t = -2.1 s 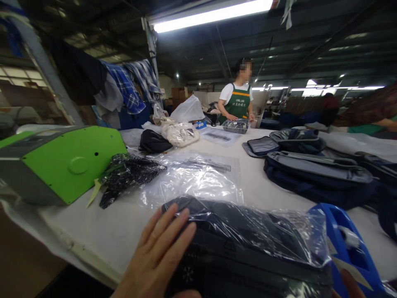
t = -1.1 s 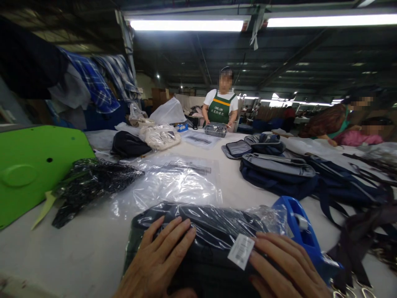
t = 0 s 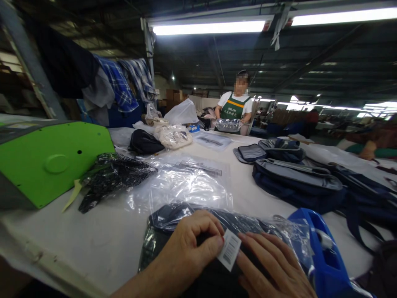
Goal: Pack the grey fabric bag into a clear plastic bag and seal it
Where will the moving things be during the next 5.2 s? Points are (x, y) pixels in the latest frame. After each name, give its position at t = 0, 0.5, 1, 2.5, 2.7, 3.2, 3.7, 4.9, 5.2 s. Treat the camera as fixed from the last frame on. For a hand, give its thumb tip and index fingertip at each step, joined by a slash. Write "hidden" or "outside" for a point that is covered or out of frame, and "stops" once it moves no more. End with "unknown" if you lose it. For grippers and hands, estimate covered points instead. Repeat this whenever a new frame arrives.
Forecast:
grey fabric bag in clear plastic bag: (223, 255) (225, 245) (224, 249) (224, 258) (223, 258) (223, 257) (221, 256) (219, 256) (222, 243)
white barcode label: (229, 250) (226, 239) (224, 228) (226, 228) (225, 229) (224, 228) (224, 229) hidden hidden
left hand: (224, 241)/(220, 252) (219, 232)/(216, 244) (215, 225)/(217, 232) (210, 209)/(214, 208) (212, 209)/(215, 209) (211, 209)/(215, 211) (211, 210)/(216, 212) (226, 218)/(217, 221) (210, 221)/(212, 204)

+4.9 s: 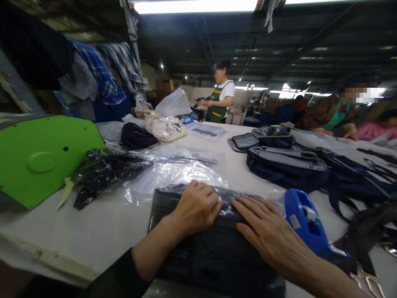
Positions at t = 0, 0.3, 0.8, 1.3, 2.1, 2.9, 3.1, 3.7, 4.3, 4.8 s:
grey fabric bag in clear plastic bag: (217, 236) (220, 225) (219, 217) (213, 209) (211, 210) (211, 210) (211, 208) (211, 205) (209, 206) (213, 206)
left hand: (223, 202)/(214, 205) (208, 206)/(209, 191) (179, 212)/(183, 192) (174, 216)/(160, 202) (137, 241)/(139, 229) (146, 248)/(151, 252) (154, 219)/(152, 232) (162, 199)/(157, 201) (167, 189)/(157, 194) (167, 193)/(192, 197)
right hand: (243, 217)/(235, 199) (247, 206)/(244, 191) (253, 237)/(251, 202) unknown

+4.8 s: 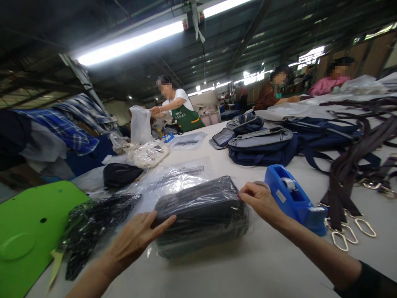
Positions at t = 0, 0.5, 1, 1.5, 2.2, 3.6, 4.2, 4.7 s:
grey fabric bag in clear plastic bag: (200, 215) (199, 212) (196, 217) (189, 219) (187, 218) (197, 215) stops
strip of clear tape: hidden hidden hidden hidden (320, 219) (222, 192) (232, 189) hidden
left hand: (149, 223)/(174, 217) (193, 211)/(184, 211) (196, 202)/(190, 202) (197, 203)/(190, 203) (196, 203)/(190, 203) (200, 204)/(193, 205) (199, 204)/(193, 207) (174, 211)/(176, 205)
right hand: (241, 193)/(243, 199) (241, 193)/(242, 198) (265, 193)/(267, 195) (304, 195)/(310, 206) (325, 230)/(323, 239) (227, 197)/(234, 200) (234, 191)/(238, 186) (220, 211)/(215, 196)

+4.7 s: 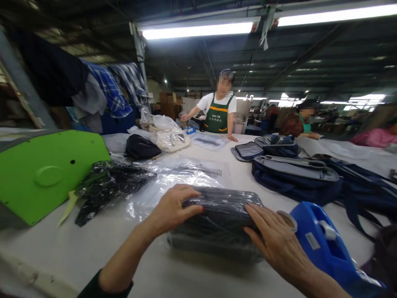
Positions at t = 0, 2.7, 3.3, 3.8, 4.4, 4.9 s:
grey fabric bag in clear plastic bag: (217, 222) (220, 225) (209, 228) (200, 222) (219, 210) (224, 222)
left hand: (202, 207)/(202, 201) (175, 200)/(168, 207) (176, 200)/(171, 207) (178, 200)/(170, 208) (178, 199)/(171, 206) (176, 193)/(185, 213)

